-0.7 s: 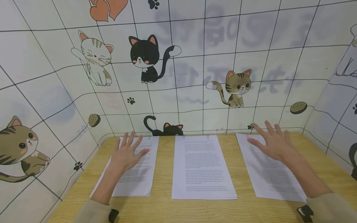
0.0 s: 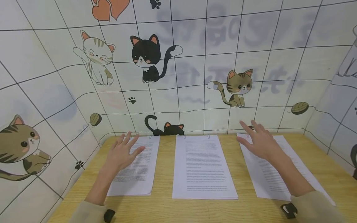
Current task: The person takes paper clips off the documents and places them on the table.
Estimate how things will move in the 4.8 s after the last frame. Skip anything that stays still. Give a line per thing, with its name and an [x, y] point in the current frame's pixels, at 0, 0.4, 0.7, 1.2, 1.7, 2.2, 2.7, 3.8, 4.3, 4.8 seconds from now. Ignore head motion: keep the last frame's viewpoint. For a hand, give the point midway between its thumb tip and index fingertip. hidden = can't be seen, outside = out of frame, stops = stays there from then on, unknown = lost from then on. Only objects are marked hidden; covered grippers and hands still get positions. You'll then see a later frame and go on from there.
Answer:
stack of printed white pages: [132, 165] [132, 165] [132, 165] [132, 165] [132, 165] [132, 165] [133, 165] [134, 167] [134, 165] [140, 160]
green paper clip: [150, 138] [150, 138] [150, 138] [150, 138] [150, 138] [150, 138] [150, 138] [152, 139] [155, 134] [157, 123]
green paper clip: hidden hidden [130, 138] [130, 138] [130, 138] [130, 138] [130, 138] [130, 139] [133, 131] [134, 124]
left hand: [142, 141] [139, 142] [135, 143] [129, 145] [119, 151] [113, 157] unknown
right hand: [241, 130] [228, 131] [217, 132] [198, 136] [181, 144] [166, 156] [160, 160] [159, 159] [159, 160] [165, 153]

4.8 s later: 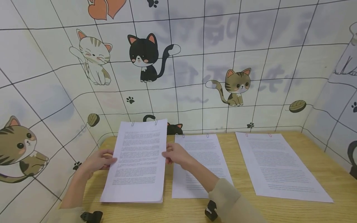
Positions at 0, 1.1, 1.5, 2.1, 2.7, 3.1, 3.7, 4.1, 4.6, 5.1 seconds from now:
stack of printed white pages: [139, 160] [163, 154] [174, 154] [190, 153] [197, 151] [197, 154] [197, 160] [199, 162] [199, 164] [194, 160]
green paper clip: [156, 123] [178, 110] [189, 108] [201, 108] [214, 108] [221, 115] [226, 124] [227, 124] [229, 123] [244, 115]
green paper clip: [133, 124] [149, 110] [158, 108] [170, 109] [178, 110] [182, 116] [186, 128] [186, 124] [188, 121] [182, 117]
left hand: [118, 158] [143, 147] [154, 148] [169, 149] [174, 148] [175, 148] [174, 149] [174, 150] [175, 151] [171, 151]
right hand: [164, 153] [191, 147] [204, 149] [219, 148] [228, 133] [233, 120] [231, 123] [232, 122] [233, 121] [249, 113]

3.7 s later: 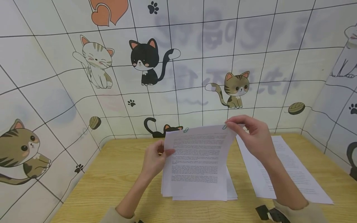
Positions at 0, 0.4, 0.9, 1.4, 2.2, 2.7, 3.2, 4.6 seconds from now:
stack of printed white pages: [197, 161] [199, 164] [199, 165] [195, 162] [190, 155] stops
green paper clip: [225, 126] [226, 125] [228, 124] [242, 116] [241, 123] [237, 135] [233, 147] [233, 172]
green paper clip: [186, 130] [186, 125] [188, 123] [182, 119] [175, 113] stops
left hand: [175, 151] [175, 152] [175, 152] [172, 152] [168, 149] stops
right hand: [230, 124] [231, 124] [232, 123] [247, 115] [246, 122] [240, 135] [235, 147] [235, 171]

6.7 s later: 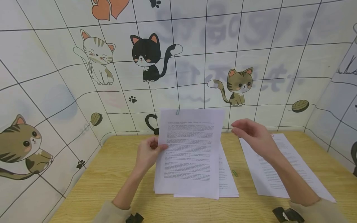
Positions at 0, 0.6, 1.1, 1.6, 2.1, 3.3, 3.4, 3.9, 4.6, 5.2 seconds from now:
stack of printed white pages: [189, 152] [189, 156] [190, 158] [191, 162] [191, 164] [190, 166] [190, 166] [189, 165] [191, 159] [191, 158]
green paper clip: [177, 111] [183, 115] [189, 119] [192, 121] [193, 123] [192, 124] [193, 123] [202, 117] [214, 124] [227, 134]
right hand: [235, 129] [222, 122] [210, 120] [199, 120] [198, 122] [198, 122] [200, 121] [208, 116] [218, 122] [230, 133]

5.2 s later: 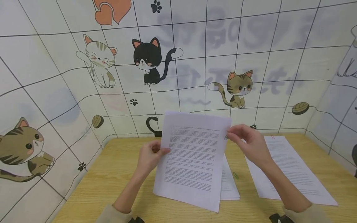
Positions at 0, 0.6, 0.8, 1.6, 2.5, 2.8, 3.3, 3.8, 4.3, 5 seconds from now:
stack of printed white pages: [192, 160] [192, 160] [193, 159] [193, 159] [193, 159] [193, 159] [192, 158] [192, 157] [193, 154] [193, 148]
green paper clip: [227, 136] [235, 151] [237, 156] [240, 173] stops
right hand: [231, 135] [238, 149] [239, 153] [242, 171] [244, 173] [244, 167] [239, 151] [231, 142] [221, 149] [223, 150]

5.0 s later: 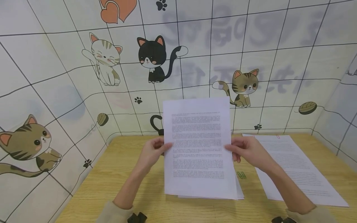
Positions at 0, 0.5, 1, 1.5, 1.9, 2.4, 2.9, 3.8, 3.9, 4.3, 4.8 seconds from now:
stack of printed white pages: [198, 147] [190, 144] [177, 145] [165, 146] [156, 148] [149, 152] [146, 161] [143, 164] stops
left hand: [173, 145] [167, 141] [155, 140] [145, 140] [137, 142] [131, 146] [128, 151] [123, 157] [123, 157] [125, 154] [132, 152]
right hand: [228, 149] [218, 145] [204, 146] [192, 147] [183, 150] [176, 155] [171, 160] [168, 163] [169, 163] [170, 159] [178, 152]

